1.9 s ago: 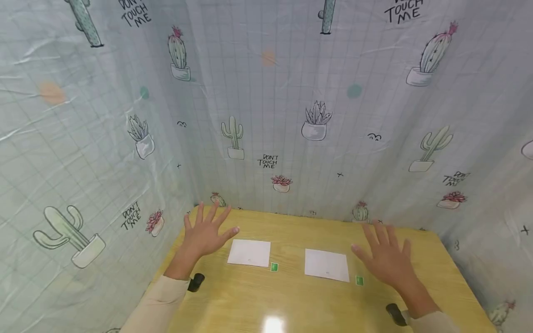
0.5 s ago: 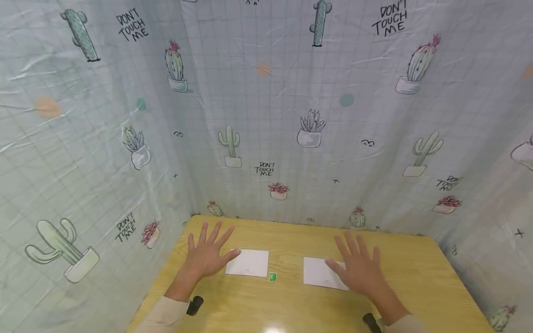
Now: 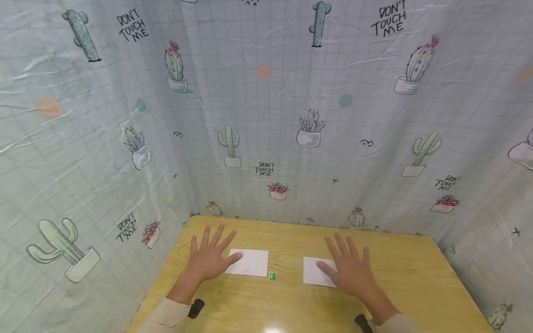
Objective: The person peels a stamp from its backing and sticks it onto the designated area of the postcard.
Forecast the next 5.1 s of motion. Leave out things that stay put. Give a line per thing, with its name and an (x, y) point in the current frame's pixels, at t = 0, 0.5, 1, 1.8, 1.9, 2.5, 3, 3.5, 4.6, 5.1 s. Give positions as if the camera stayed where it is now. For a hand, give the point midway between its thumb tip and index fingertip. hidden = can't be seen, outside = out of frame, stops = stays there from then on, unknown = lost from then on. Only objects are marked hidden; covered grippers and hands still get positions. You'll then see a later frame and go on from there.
right hand: (320, 251) (307, 255) (300, 256) unknown

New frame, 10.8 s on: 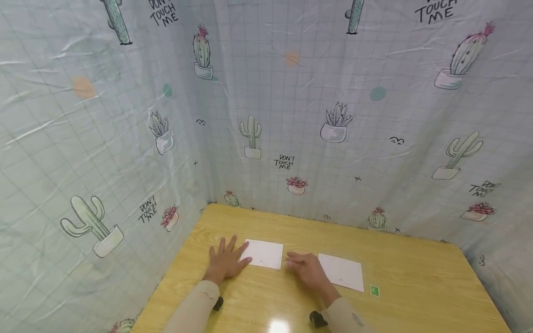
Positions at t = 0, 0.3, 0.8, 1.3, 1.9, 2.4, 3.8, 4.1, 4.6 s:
right hand: (285, 262) (286, 257) (287, 253) (287, 252) (286, 251) stops

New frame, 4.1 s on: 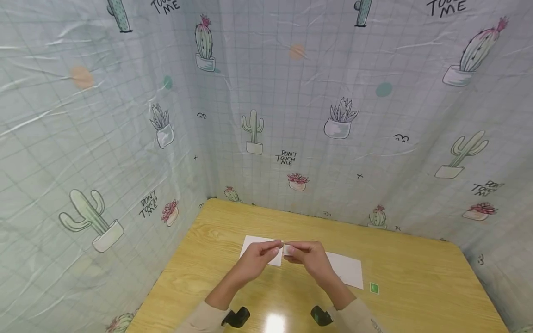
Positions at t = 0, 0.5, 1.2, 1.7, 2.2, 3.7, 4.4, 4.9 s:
left hand: (279, 246) (281, 247) (284, 247) (282, 245) (283, 248) (283, 256) stops
right hand: (284, 247) (284, 248) (285, 247) (283, 253) (285, 254) (283, 259) stops

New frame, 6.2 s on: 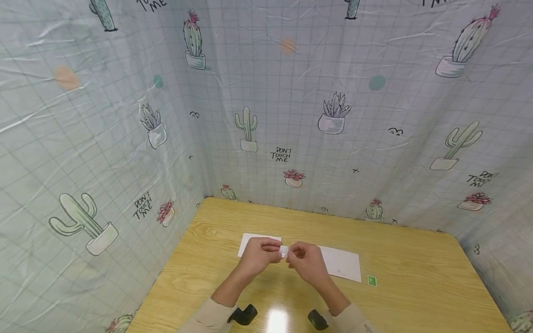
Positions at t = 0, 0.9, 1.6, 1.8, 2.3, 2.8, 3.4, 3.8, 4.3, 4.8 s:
small white stamp backing paper: (286, 252) (288, 253) (293, 254) (296, 257) (296, 272) stops
left hand: (281, 251) (279, 249) (273, 249) (272, 248) (272, 247) (273, 247) (278, 249) (280, 251) (280, 251) (281, 255)
right hand: (285, 255) (287, 256) (294, 260) (297, 262) (302, 266) (300, 266) (287, 257) (281, 258) stops

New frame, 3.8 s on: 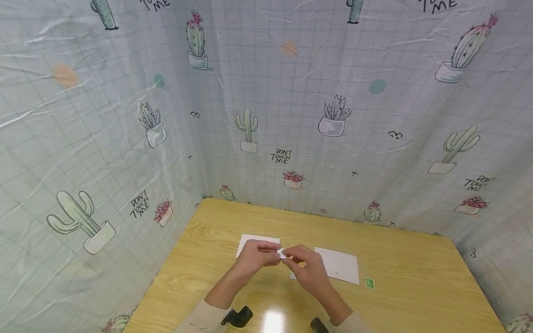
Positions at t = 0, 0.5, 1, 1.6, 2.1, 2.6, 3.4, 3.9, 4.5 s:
left hand: (279, 252) (279, 251) (280, 256) (281, 255) (279, 252) (278, 251) (274, 250) (266, 246) (251, 245)

